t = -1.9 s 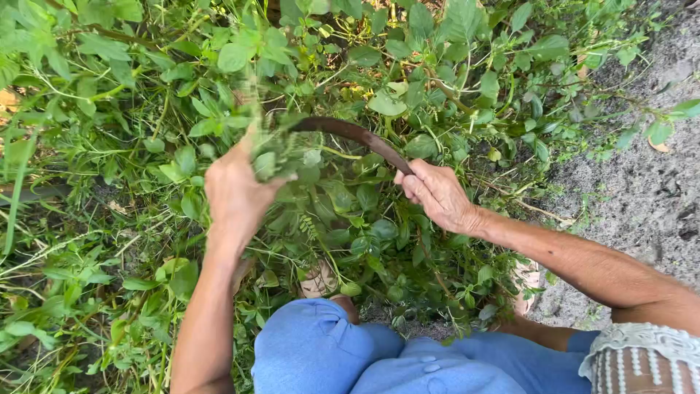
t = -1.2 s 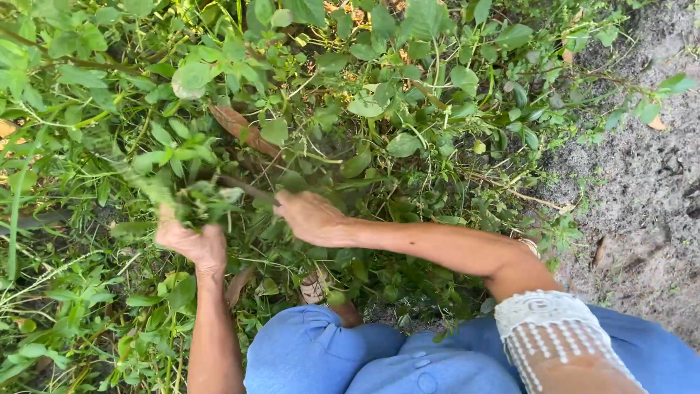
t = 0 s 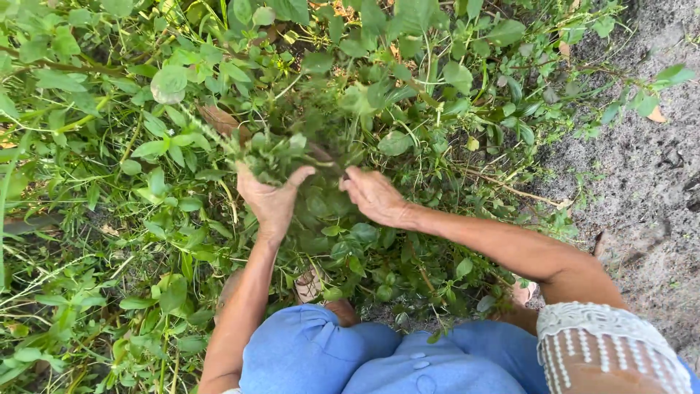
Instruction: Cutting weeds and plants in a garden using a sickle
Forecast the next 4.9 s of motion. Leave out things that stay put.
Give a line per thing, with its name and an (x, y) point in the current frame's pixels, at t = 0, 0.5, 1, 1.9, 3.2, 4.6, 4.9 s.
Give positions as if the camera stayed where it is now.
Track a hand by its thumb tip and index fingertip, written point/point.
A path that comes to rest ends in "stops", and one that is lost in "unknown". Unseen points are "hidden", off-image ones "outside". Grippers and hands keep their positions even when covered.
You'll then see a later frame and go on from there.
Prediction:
curved sickle with wooden handle: (328, 160) (309, 165) (343, 149) (423, 111) (342, 140) outside (274, 74)
bunch of cut green weeds: (268, 155) (287, 151) (236, 112) (301, 108) (77, 68) (176, 52) (188, 33)
left hand: (310, 167)/(250, 144) (277, 160)/(261, 133) (270, 115)/(255, 108) (310, 141)/(322, 99) (134, 70)/(68, 71) (209, 59)/(192, 46) (233, 40)/(183, 30)
right hand: (349, 184)/(346, 189) (330, 183)/(328, 187) (375, 187)/(371, 193) (441, 156)/(436, 158) (366, 163)/(367, 171) (301, 35)/(297, 16) (298, 106)/(290, 107)

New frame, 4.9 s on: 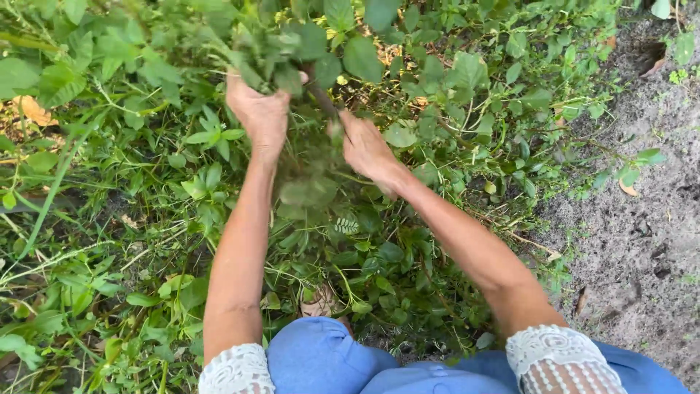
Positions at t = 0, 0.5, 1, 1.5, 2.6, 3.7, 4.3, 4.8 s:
curved sickle with wooden handle: (326, 104) (366, 173) (302, 69) (299, 180) (292, 224) (238, 154) (253, 173) (439, 203)
bunch of cut green weeds: (262, 57) (286, 128) (133, 220) (148, 34) (194, 245) (151, 134) (172, 180) (244, 211)
left hand: (301, 70)/(258, 54) (297, 145)/(290, 133) (185, 197)/(181, 194) (188, 51)/(151, 18) (169, 257)/(165, 233) (189, 142)/(163, 154) (174, 164)/(155, 173) (271, 233)/(256, 194)
right hand: (342, 135)/(333, 135) (394, 193)/(388, 191) (318, 121)/(309, 123) (326, 203)/(321, 208) (337, 246)/(320, 235) (266, 177)/(262, 181) (274, 190)/(269, 193) (472, 223)/(464, 222)

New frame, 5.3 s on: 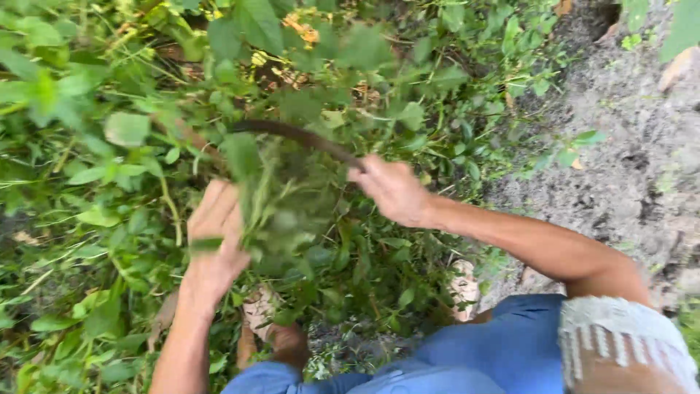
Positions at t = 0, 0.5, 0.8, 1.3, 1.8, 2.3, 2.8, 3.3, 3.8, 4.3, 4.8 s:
curved sickle with wooden handle: (328, 148) (367, 221) (415, 184) (494, 113) (433, 188) (399, 186) (428, 197) (456, 160) (457, 189) (423, 190) (467, 184)
bunch of cut green weeds: (260, 208) (148, 251) (168, 203) (424, 55) (405, 116) (398, 91) (373, 101) (350, 131) (386, 175) (396, 209) (332, 146)
left hand: (244, 204)/(259, 209) (137, 281)/(143, 266) (130, 249)/(150, 237) (439, 97)/(431, 61) (398, 128)/(404, 124) (390, 118)/(404, 114) (363, 124)/(373, 113) (346, 149)/(348, 140) (395, 204)/(385, 189) (381, 230)/(385, 215) (327, 181)/(302, 161)
right hand: (361, 182)/(358, 184) (393, 227)/(401, 232) (447, 204)/(438, 203) (478, 142)/(472, 140) (446, 214)/(437, 214) (416, 204)/(405, 198) (442, 225)/(433, 229) (470, 191)/(459, 196) (470, 217)/(461, 219) (443, 212)/(433, 210) (478, 212)/(468, 216)

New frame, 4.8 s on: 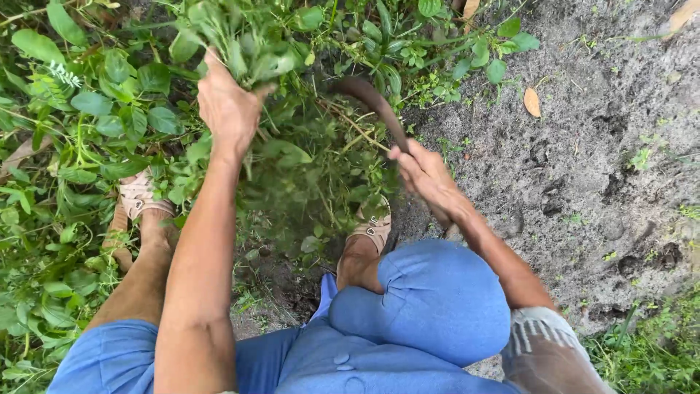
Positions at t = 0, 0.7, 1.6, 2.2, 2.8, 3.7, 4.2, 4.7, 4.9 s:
curved sickle with wooden handle: (390, 120) (402, 117) (377, 145) (450, 121) (428, 112) (399, 151) (440, 108) (448, 143) (438, 121)
bunch of cut green weeds: (249, 53) (316, 66) (321, 85) (432, 63) outside (400, 18) (429, 65) (392, 7) (405, 39)
left hand: (240, 94)/(211, 64) (332, 91)/(322, 70) (299, 101)/(297, 98) (402, 64)/(412, 61) outside (399, 59)/(397, 34) (428, 99)/(418, 67) (401, 36)/outside (406, 77)/(400, 52)
right hand: (394, 153)/(387, 159) (414, 152)/(400, 159) (387, 161)/(380, 167) (431, 138)/(422, 138) (411, 140)/(403, 139) (398, 170)/(388, 172) (426, 121)/(419, 119) (428, 166)/(421, 166) (420, 140)/(413, 141)

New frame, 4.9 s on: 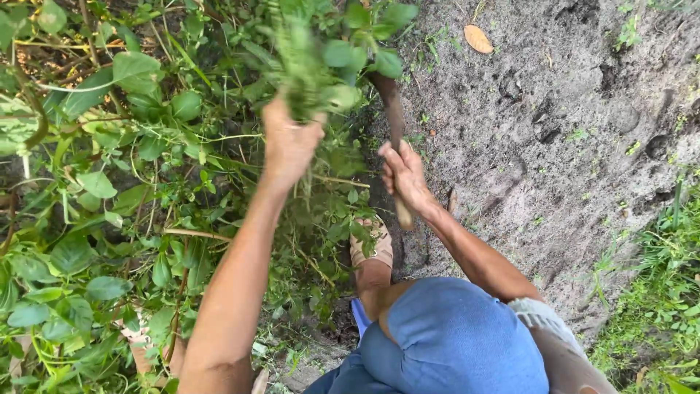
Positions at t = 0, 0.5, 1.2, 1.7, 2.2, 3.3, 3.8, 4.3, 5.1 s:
curved sickle with wooden handle: (395, 120) (409, 141) (373, 189) (470, 134) (396, 169) (306, 90) (362, 92) (277, 74) (313, 78)
bunch of cut green weeds: (303, 79) (323, 95) (355, 174) (382, 164) (350, 151) (264, 71) (222, 95) (206, 98) (266, 133)
left hand: (329, 116)/(308, 92) (340, 121)/(331, 106) (332, 179)/(339, 169) (356, 168)/(368, 148) (334, 151)/(336, 160) (232, 95)/(237, 78) (205, 91)/(214, 92) (182, 119)/(183, 122) (228, 154)/(249, 133)
right hand: (388, 151)/(381, 155) (423, 170)/(414, 167) (378, 198)/(372, 202) (460, 167)/(451, 171) (411, 179)/(405, 185) (315, 108)/(315, 118) (386, 121)/(380, 132) (270, 102)/(279, 106) (326, 116)/(327, 124)

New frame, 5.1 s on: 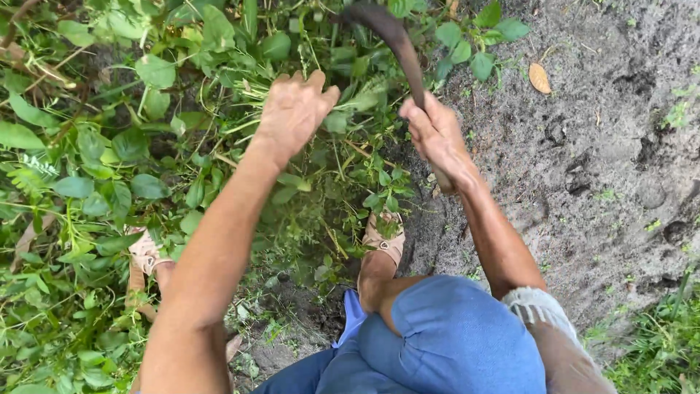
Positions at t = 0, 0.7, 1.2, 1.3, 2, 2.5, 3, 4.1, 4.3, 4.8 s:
curved sickle with wooden handle: (410, 66) (454, 75) (362, 80) (353, 109) outside (364, 55) (421, 109) (369, 69) (420, 87) (381, 153)
bunch of cut green weeds: (334, 101) (349, 27) (346, 81) (343, 78) (238, 19) outside (252, 0) (295, 34) (250, 59) (290, 149)
left hand: (291, 106)/(319, 94) (316, 43)/(334, 11) (317, 106)/(329, 69) (319, 104)/(321, 74) (272, 13)/(233, 50) outside/(264, 24) (283, 10)/(226, 39) (290, 20)/outside (252, 34)/(225, 21) (327, 190)/(289, 175)
right hand: (407, 106)/(402, 114) (434, 122)/(426, 125) (374, 113)/(371, 94) (367, 125)/(361, 115) outside (381, 87)/(376, 103) (435, 152)/(429, 156) (388, 114)/(383, 113) (429, 132)/(419, 136) (391, 189)/(385, 189)

